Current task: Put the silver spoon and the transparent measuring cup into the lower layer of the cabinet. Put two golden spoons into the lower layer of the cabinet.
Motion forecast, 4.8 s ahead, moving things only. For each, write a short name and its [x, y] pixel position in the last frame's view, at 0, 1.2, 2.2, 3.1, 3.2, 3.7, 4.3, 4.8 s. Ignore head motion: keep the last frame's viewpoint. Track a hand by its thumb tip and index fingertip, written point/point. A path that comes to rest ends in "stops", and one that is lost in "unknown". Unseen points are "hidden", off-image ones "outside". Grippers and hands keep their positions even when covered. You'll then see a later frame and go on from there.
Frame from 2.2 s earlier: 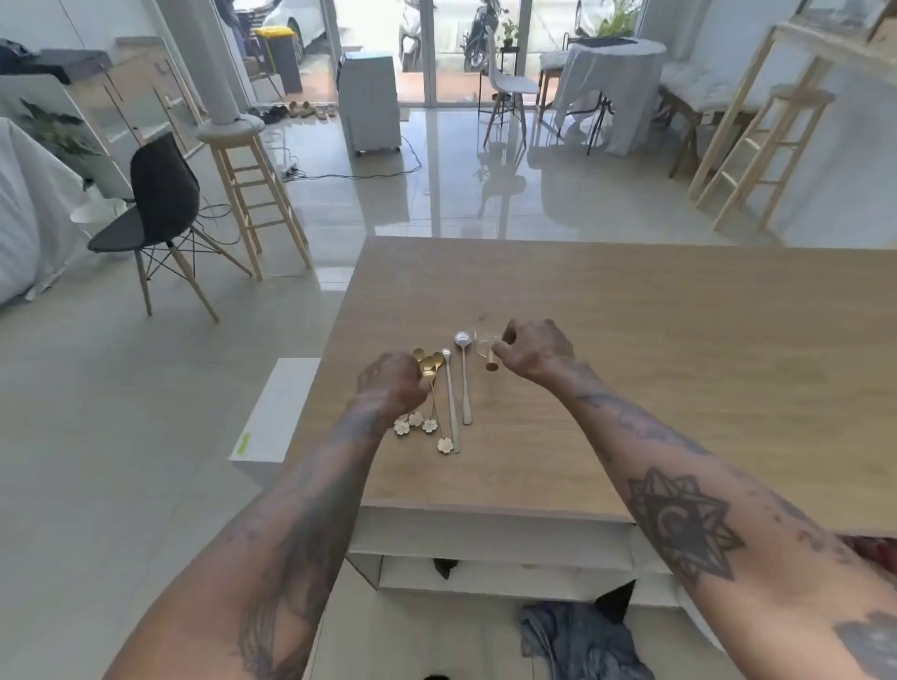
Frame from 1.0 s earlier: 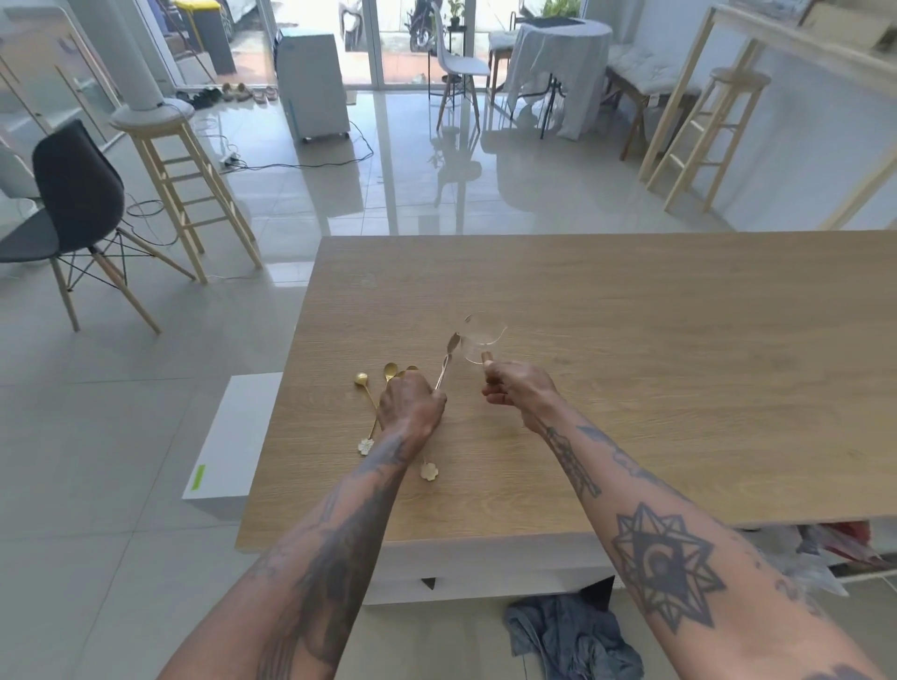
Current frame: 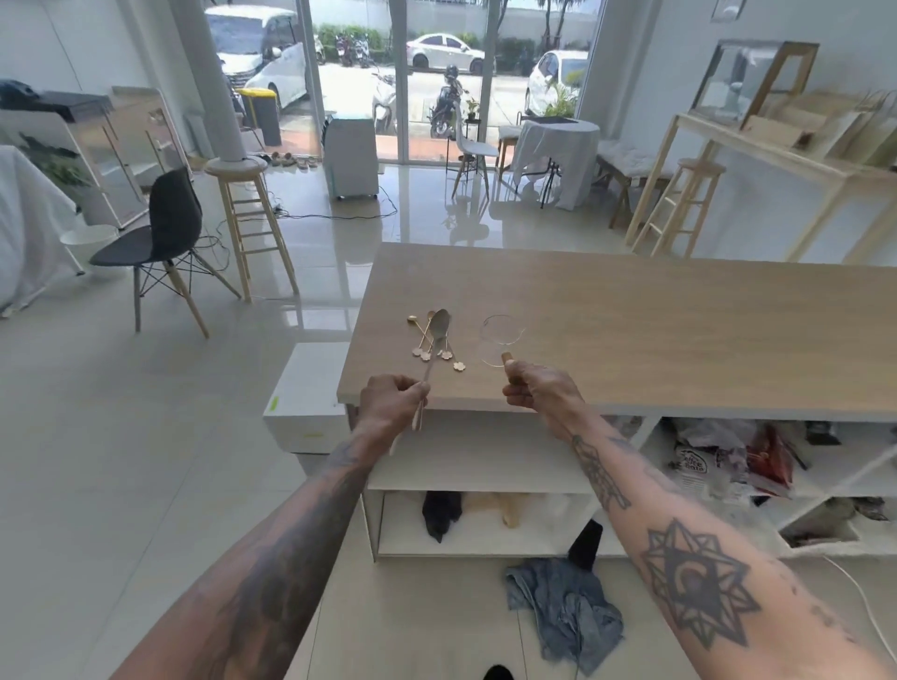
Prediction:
pair of long silver spoons: [426, 372] [417, 438] [407, 452] stops
transparent measuring cup with wooden handle: [502, 341] [446, 424] [423, 434] stops
pair of golden flower-handled spoons: [421, 334] [421, 334] [421, 334] [421, 334] [424, 336] [421, 330] [410, 252] [415, 401]
golden flower-handled spoon: [450, 352] [450, 352] [450, 352] [449, 344] [448, 344] [464, 325] [471, 256] [455, 407]
left hand: [427, 384]/[428, 394] [413, 452]/[414, 455] [401, 459]/[406, 460] [422, 323]/[415, 337] [429, 329]/[418, 339] [430, 329]/[420, 339] [414, 254]/[410, 263] [420, 410]/[413, 418]
right hand: [505, 364]/[505, 372] [443, 439]/[444, 450] [451, 442]/[448, 443] [457, 344]/[456, 350] [458, 349]/[458, 352] [466, 330]/[468, 337] [467, 261]/[471, 275] [451, 414]/[457, 430]

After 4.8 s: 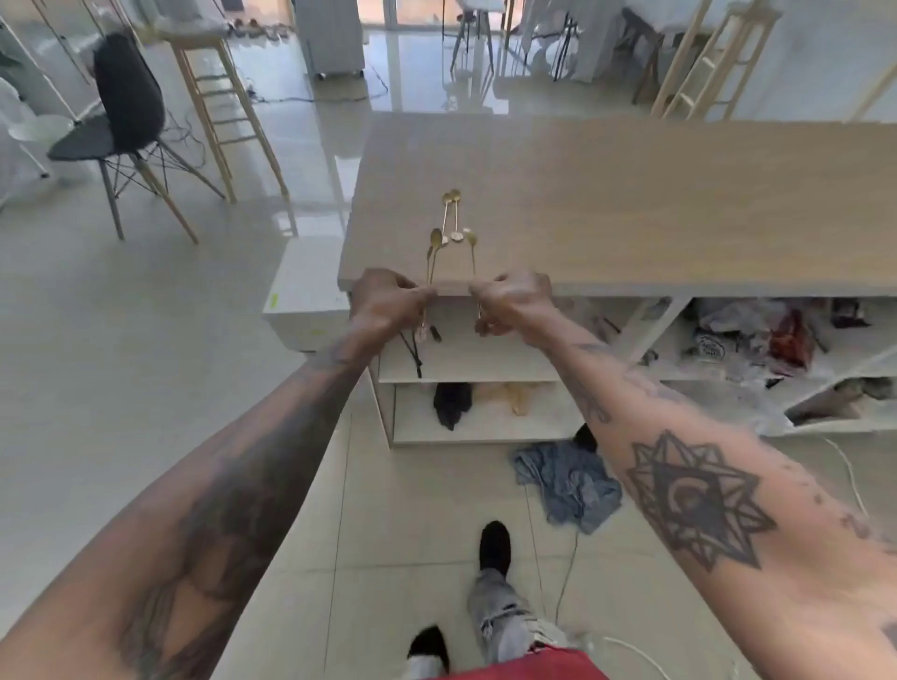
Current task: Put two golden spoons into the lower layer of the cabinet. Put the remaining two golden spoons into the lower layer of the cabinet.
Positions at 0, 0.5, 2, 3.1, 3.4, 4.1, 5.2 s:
pair of golden flower-handled spoons: [429, 278] [425, 358] [410, 337] stops
golden flower-handled spoon: [475, 280] [469, 358] [451, 336] stops
golden flower-handled spoon: [444, 219] [444, 219] [444, 219] [441, 214] [450, 166] [474, 326] [410, 350]
golden flower-handled spoon: [455, 215] [455, 215] [455, 215] [464, 208] [493, 157] [552, 297] [459, 343]
left hand: [436, 286]/[427, 296] [429, 362]/[425, 375] [409, 238]/[414, 245] [450, 205]/[438, 213] [458, 151]/[451, 169] [484, 310]/[477, 331] [412, 345]/[404, 349]
right hand: [471, 288]/[478, 308] [470, 364]/[475, 375] [502, 230]/[498, 242] [460, 192]/[467, 217] [490, 157]/[492, 168] [550, 296]/[553, 309] [465, 346]/[464, 351]

